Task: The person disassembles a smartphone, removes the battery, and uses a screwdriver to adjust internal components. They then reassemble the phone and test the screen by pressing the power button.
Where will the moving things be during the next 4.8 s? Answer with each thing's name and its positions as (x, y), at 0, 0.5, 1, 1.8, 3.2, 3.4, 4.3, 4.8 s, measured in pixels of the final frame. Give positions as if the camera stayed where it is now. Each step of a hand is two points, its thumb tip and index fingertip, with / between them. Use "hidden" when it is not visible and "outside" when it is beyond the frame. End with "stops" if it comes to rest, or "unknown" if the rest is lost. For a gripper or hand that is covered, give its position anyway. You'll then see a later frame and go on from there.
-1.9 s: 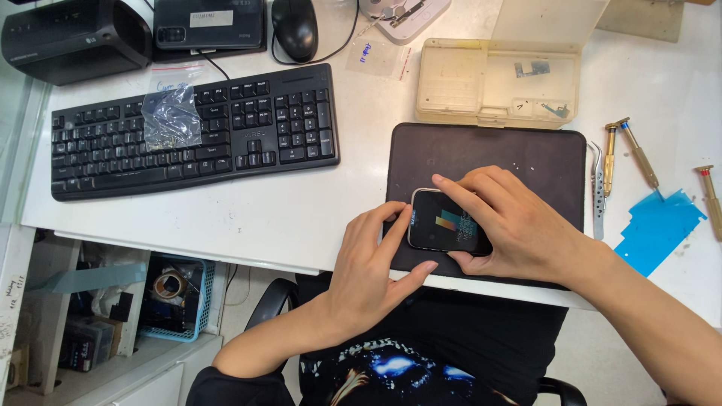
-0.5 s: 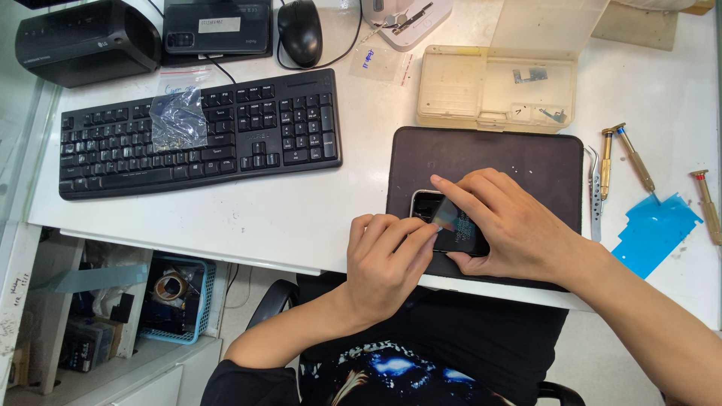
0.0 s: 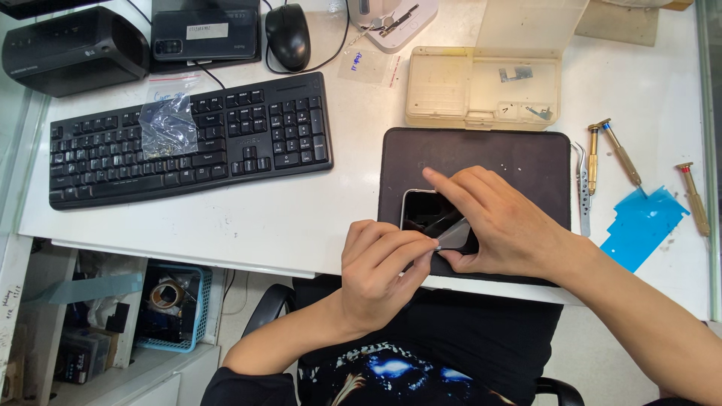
clear screen film with colored logo: (453, 233) (451, 238) (312, 180) (248, 59) (255, 57) stops
left hand: (429, 250)/(432, 242) (417, 251)/(418, 244) (248, 200)/(239, 198) (252, 78)/(218, 42) (424, 258)/(440, 180) (425, 257)/(439, 178) (420, 254)/(442, 176) (424, 256)/(448, 183)
right hand: (447, 256)/(430, 169) (448, 254)/(456, 152) (442, 254)/(447, 154) (448, 254)/(447, 154) (444, 256)/(440, 159) (443, 255)/(440, 157) (473, 258)/(462, 177) (476, 257)/(459, 197)

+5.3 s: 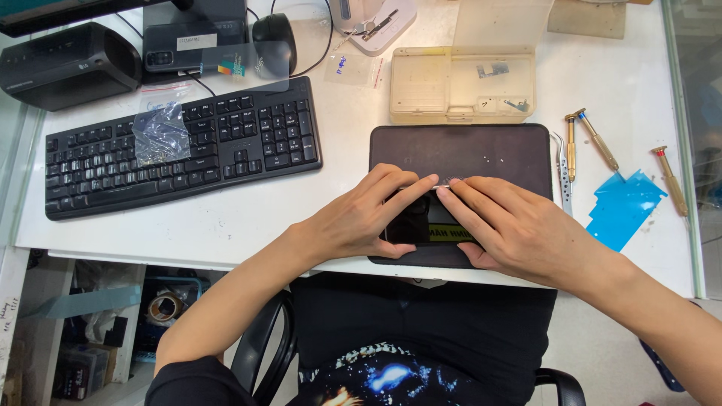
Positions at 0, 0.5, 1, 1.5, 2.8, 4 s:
left hand: (409, 253)/(436, 179) (410, 255)/(435, 177) (410, 254)/(432, 175) (408, 256)/(417, 176) (423, 260)/(432, 200) (421, 256)/(426, 202)
right hand: (464, 245)/(447, 189) (463, 247)/(443, 184) (462, 251)/(446, 184) (465, 242)/(445, 178) (493, 209)/(483, 185) (461, 240)/(458, 213)

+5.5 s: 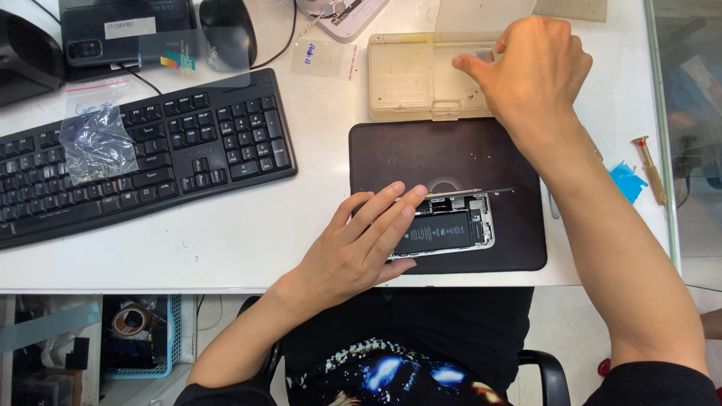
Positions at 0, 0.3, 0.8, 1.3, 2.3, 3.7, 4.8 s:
small metal shield plate: (487, 54) (492, 50) (564, 99) (553, 207) (428, 210) stops
left hand: (410, 266)/(412, 204) (408, 264)/(412, 204) (410, 266)/(412, 204) (419, 265)/(417, 203) (420, 268)/(413, 211) (418, 275)/(420, 216) (420, 274)/(416, 217)
right hand: (467, 65)/(505, 52) (474, 63)/(509, 56) (590, 74)/(601, 71) (573, 210)/(567, 198) (438, 236)/(434, 220) (442, 241)/(426, 216) (444, 241)/(430, 218)

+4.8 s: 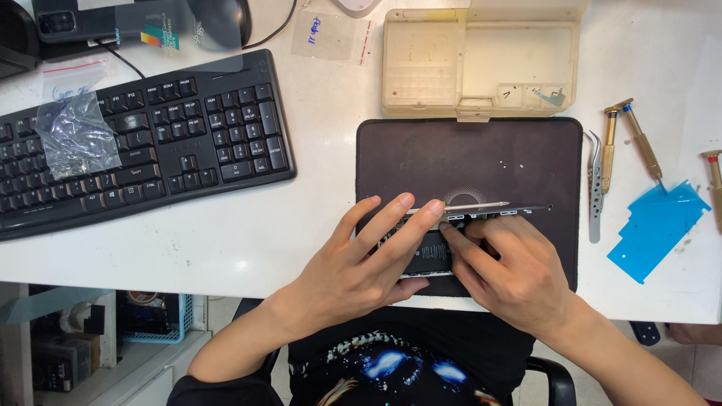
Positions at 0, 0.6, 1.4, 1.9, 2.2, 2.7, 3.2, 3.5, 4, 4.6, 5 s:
black smartphone with silver frame: (444, 241) (446, 241) (448, 242) (447, 243) (447, 242) (444, 242) (444, 241) (461, 241) stops
gold screwdriver with red band: (716, 189) (716, 189) (716, 189) (716, 189) (716, 189) (716, 189) (716, 189) (716, 189) (716, 189) outside (613, 131)
left hand: (427, 289)/(427, 228) (426, 289)/(424, 231) (426, 288)/(412, 237) (426, 289)/(414, 239) (429, 289)/(423, 229) (428, 286)/(426, 228) (429, 284)/(425, 228) (428, 284)/(425, 234) (424, 282)/(426, 231) stops
right hand: (457, 253)/(443, 229) (457, 255)/(443, 230) (458, 252)/(447, 230) (459, 251)/(445, 225) (457, 252)/(445, 228) (456, 253)/(444, 226) (455, 251)/(443, 226) (531, 252)/(519, 227) outside outside (598, 136)/(647, 96)

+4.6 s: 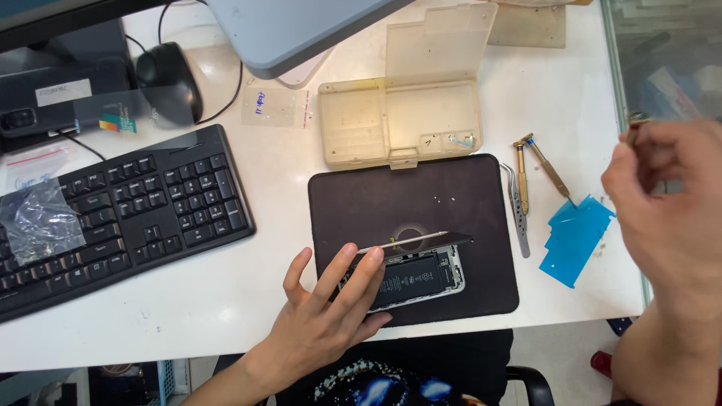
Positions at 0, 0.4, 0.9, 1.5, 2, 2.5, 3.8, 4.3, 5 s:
gold screwdriver with red band: (634, 126) (512, 160) (488, 168) (488, 169) (557, 264) (438, 282) (425, 279) stops
tiny silver screw: hidden (447, 194) (431, 191) (435, 192) (475, 266) hidden hidden hidden hidden
left hand: (386, 317)/(376, 268) (385, 315)/(374, 265) (389, 318)/(375, 266) (389, 318)/(375, 268) (390, 311)/(374, 264) (392, 299)/(371, 262) stops
right hand: (619, 149)/(630, 141) (499, 166)/(526, 132) (474, 177)/(503, 131) (474, 177)/(502, 130) (531, 257)/(622, 223) (415, 286)/(461, 244) (408, 288)/(444, 246) stops

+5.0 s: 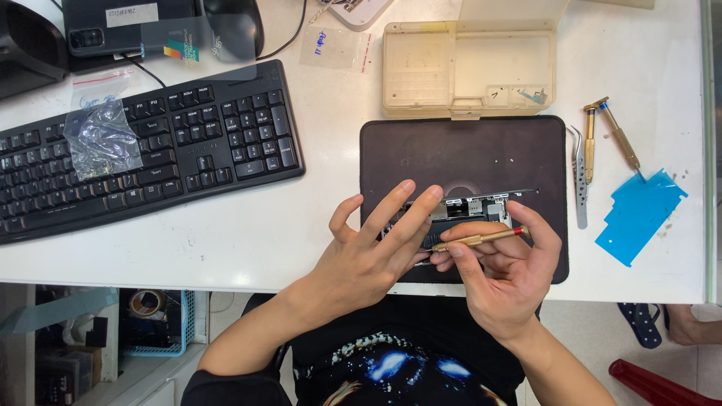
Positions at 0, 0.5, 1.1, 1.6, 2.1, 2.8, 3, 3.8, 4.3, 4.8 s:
gold screwdriver with red band: (476, 239) (476, 240) (478, 241) (595, 226) (592, 226) (600, 239) (528, 243) (481, 215) (468, 217) hidden
right hand: (459, 245)/(508, 203) (459, 246)/(508, 204) (461, 246)/(514, 206) (582, 221)/(649, 197) (572, 222)/(640, 197) (579, 231)/(659, 208) (506, 244)/(559, 218) (463, 220)/(494, 192) (459, 225)/(467, 200) (459, 223)/(446, 208)

